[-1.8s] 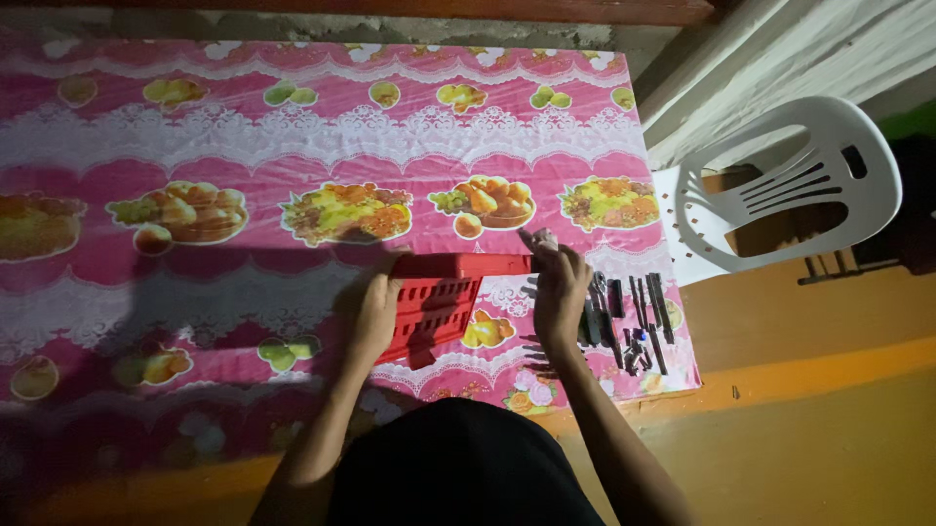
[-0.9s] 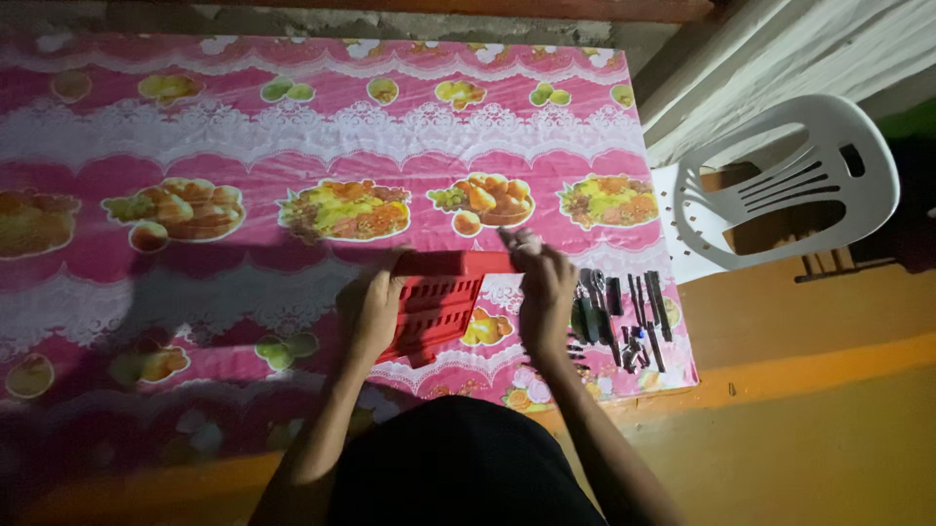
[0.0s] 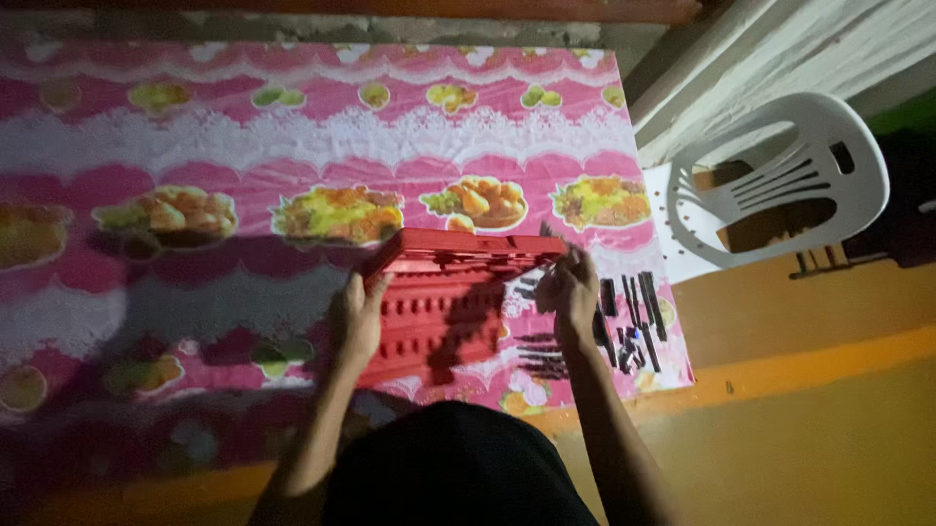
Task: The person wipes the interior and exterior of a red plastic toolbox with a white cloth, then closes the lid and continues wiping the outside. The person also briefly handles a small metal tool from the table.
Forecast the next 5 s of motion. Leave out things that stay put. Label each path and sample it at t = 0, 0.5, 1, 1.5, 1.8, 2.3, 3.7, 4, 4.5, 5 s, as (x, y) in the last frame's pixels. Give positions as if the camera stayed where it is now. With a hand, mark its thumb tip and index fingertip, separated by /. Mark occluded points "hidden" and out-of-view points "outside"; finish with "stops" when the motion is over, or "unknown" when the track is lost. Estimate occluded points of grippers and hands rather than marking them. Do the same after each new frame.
red plastic toolbox: (453, 292) (450, 293) (482, 280) (459, 295) (472, 286) (471, 283) (446, 286) (458, 267) (468, 269) (464, 281)
white cloth: (556, 270) (560, 249) (500, 236) (467, 232) (511, 228) (513, 228) (480, 250) (519, 257) (506, 259) (511, 258)
left hand: (385, 274)/(381, 276) (376, 285)/(368, 278) (451, 279)/(426, 230) (456, 275)/(455, 258) (458, 279)/(444, 249) (450, 277)/(438, 253) (448, 267)/(457, 250) (434, 281)/(451, 261) (434, 272)/(452, 260) (413, 292)/(436, 264)
right hand: (559, 266)/(562, 250) (533, 260)/(560, 222) (491, 284)/(498, 244) (489, 278)/(472, 245) (507, 261)/(495, 224) (519, 274)/(499, 224) (484, 278)/(478, 259) (524, 277)/(520, 261) (521, 268)/(511, 262) (532, 264)/(523, 257)

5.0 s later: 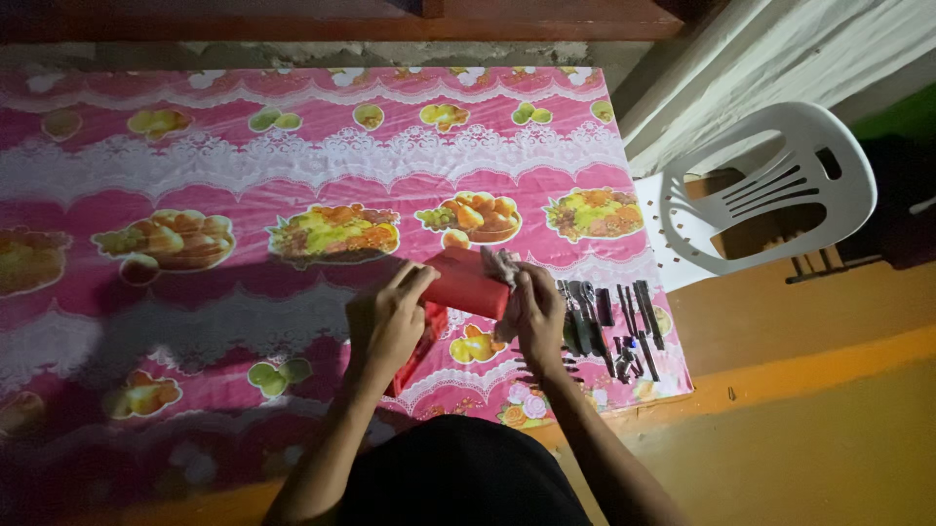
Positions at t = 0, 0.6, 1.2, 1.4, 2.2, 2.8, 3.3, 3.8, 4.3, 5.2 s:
red plastic toolbox: (456, 292) (464, 292) (484, 272) (489, 250) (465, 267) (471, 281) (472, 290) (469, 267) (465, 282) (450, 277)
white cloth: (502, 267) (510, 267) (556, 259) (574, 256) (499, 251) (507, 254) (548, 243) (544, 257) (541, 258) (519, 267)
left hand: (406, 305)/(428, 276) (420, 296)/(439, 288) (430, 289)/(431, 272) (400, 285)/(390, 270) (419, 260)/(407, 241) (421, 268)/(422, 253) (430, 270)/(434, 266) (455, 296)/(450, 290) (437, 295)/(443, 289) (381, 273)/(396, 266)
right hand: (522, 273)/(514, 266) (522, 273)/(514, 264) (529, 250)/(519, 244) (544, 247)/(526, 240) (498, 278)/(511, 245) (511, 259)/(514, 253) (549, 242)/(544, 238) (536, 277)/(538, 253) (540, 283)/(549, 258) (522, 289)/(517, 270)

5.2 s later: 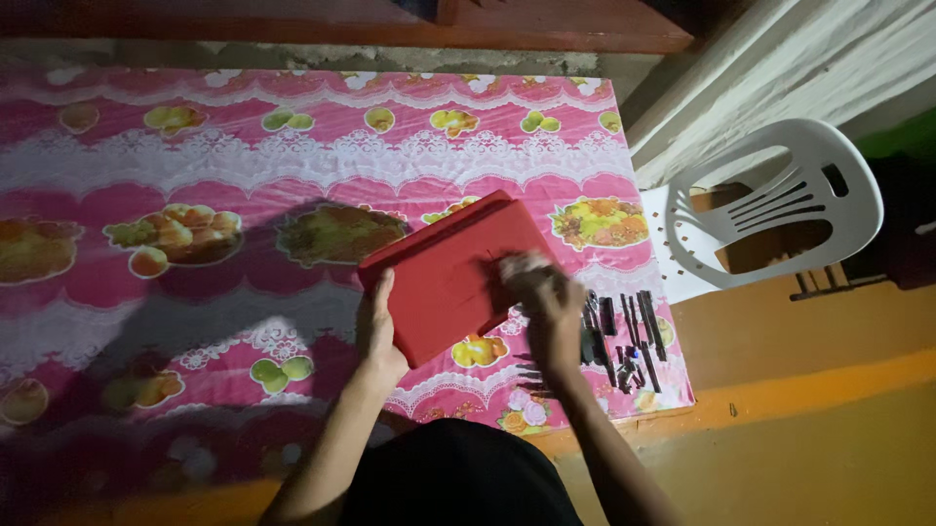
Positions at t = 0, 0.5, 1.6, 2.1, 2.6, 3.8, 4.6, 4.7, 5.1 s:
red plastic toolbox: (453, 278) (459, 280) (462, 275) (476, 285) (486, 288) (490, 295) (475, 288) stops
white cloth: (522, 269) (538, 265) (594, 261) (465, 261) (479, 263) (459, 238) (526, 236) (519, 233) (528, 233)
left hand: (385, 272)/(400, 264) (407, 277)/(406, 262) (410, 284)/(398, 249) (439, 289)/(429, 263) (451, 292)/(425, 269) (452, 316)/(429, 280) (468, 311)/(443, 260) (461, 317)/(446, 266) (468, 318)/(453, 264)
right hand: (525, 291)/(521, 272) (552, 290)/(553, 265) (597, 265)/(591, 259) (461, 294)/(456, 264) (479, 298)/(473, 271) (460, 283)/(447, 248) (518, 245)/(515, 232) (513, 262)/(504, 238) (524, 271)/(520, 240)

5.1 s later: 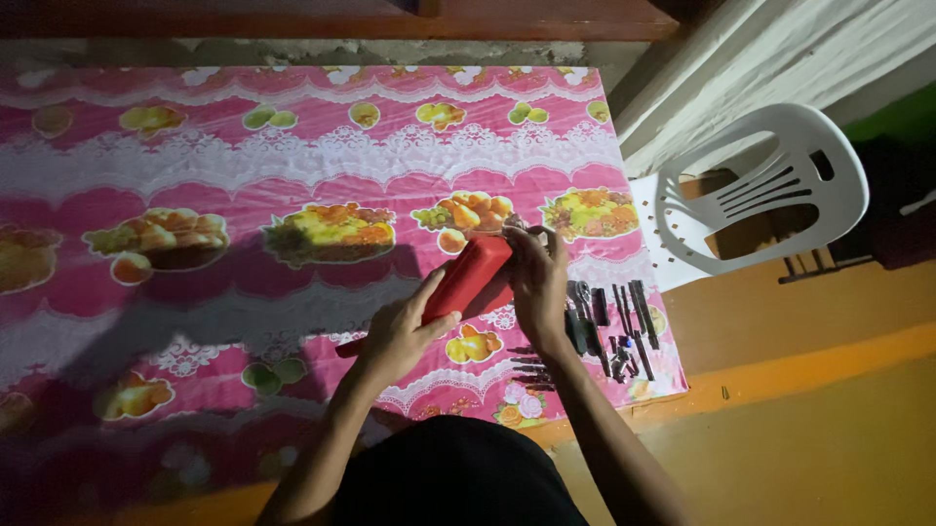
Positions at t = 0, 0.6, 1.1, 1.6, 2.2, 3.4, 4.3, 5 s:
red plastic toolbox: (471, 285) (469, 289) (465, 280) (453, 287) (467, 309) (484, 306) (462, 294) (459, 291)
white cloth: (521, 229) (492, 221) (480, 292) (551, 242) (549, 226) (446, 254) (479, 277) (525, 261)
left hand: (462, 317)/(445, 263) (445, 310)/(432, 255) (418, 281)/(409, 260) (387, 281)/(391, 269) (406, 297)/(412, 284) (418, 283)/(433, 288) (379, 269)/(389, 271) (410, 283)/(409, 264)
right hand: (518, 268)/(513, 237) (497, 263)/(492, 225) (504, 322)/(476, 304) (547, 265)/(547, 244) (551, 230)/(544, 224) (457, 293)/(440, 266) (496, 311)/(474, 285) (525, 278)/(524, 265)

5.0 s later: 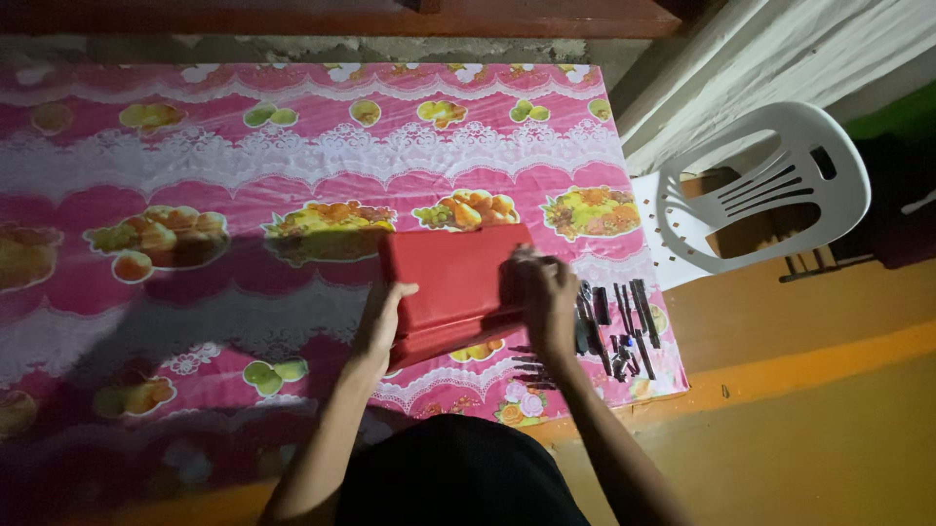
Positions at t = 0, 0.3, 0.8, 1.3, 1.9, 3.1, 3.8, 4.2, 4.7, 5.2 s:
red plastic toolbox: (458, 292) (465, 301) (470, 304) (470, 307) (468, 306) (474, 310) (486, 314) (466, 311) (468, 301) (451, 302)
white cloth: (524, 262) (548, 247) (514, 254) (520, 257) (501, 252) (488, 266) (450, 290) (545, 270) (549, 265) (553, 261)
left hand: (409, 285)/(408, 266) (415, 300)/(416, 286) (445, 310)/(427, 263) (449, 316)/(430, 270) (445, 315)/(430, 270) (430, 305)/(423, 280) (423, 303)/(432, 303) (407, 308)/(413, 304) (405, 291)/(405, 283) (384, 289)/(388, 279)
right hand: (524, 278)/(522, 265) (549, 256)/(546, 242) (518, 257)/(515, 241) (516, 266)/(513, 250) (508, 268)/(499, 255) (498, 282)/(493, 270) (468, 338)/(455, 307) (543, 280)/(543, 272) (565, 261)/(552, 301) (580, 254)/(556, 264)

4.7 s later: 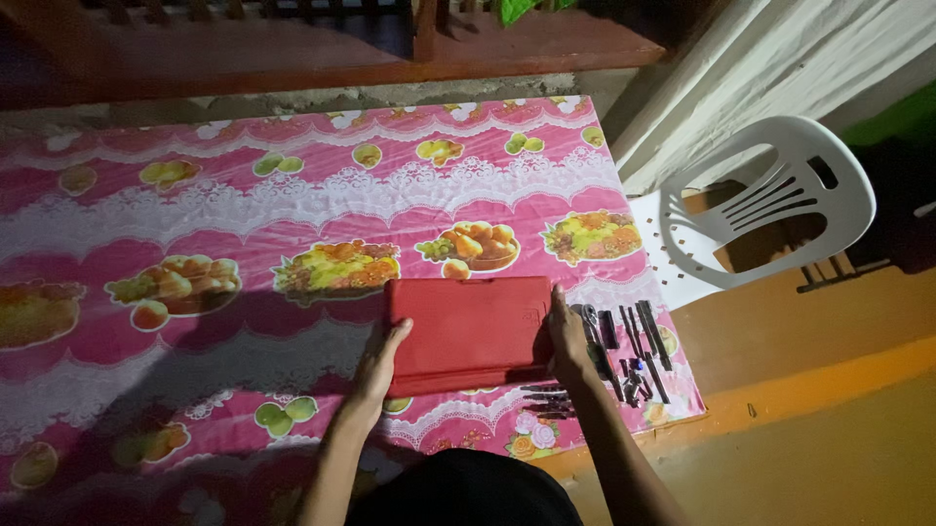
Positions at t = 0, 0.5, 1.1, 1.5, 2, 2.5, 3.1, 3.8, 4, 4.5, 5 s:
red plastic toolbox: (468, 333) (451, 336) (457, 344) (460, 338) (466, 333) (488, 325) (454, 316) (462, 317) (473, 317) (465, 307) (414, 308)
white cloth: (547, 293) (551, 288) (530, 281) (503, 278) (507, 279) (443, 302) (523, 300) (489, 300) (442, 323) (463, 272) (499, 312)
left hand: (404, 327)/(405, 319) (383, 327)/(387, 316) (386, 331)/(391, 321) (414, 327)/(417, 324) (445, 332)/(437, 325) (433, 305)/(443, 322) (381, 307)/(392, 300) (419, 309)/(417, 303) (424, 308)/(427, 306) (447, 324)/(418, 289) (435, 351)/(466, 325)
right hand: (562, 287)/(552, 329) (576, 280)/(554, 291) (535, 264)/(521, 283) (501, 278)/(502, 273) (507, 281)/(511, 267) (455, 334)/(442, 309) (528, 323)/(519, 303) (486, 331)/(479, 309) (449, 355)/(438, 336) (468, 307)/(462, 275) (497, 318)/(503, 297)

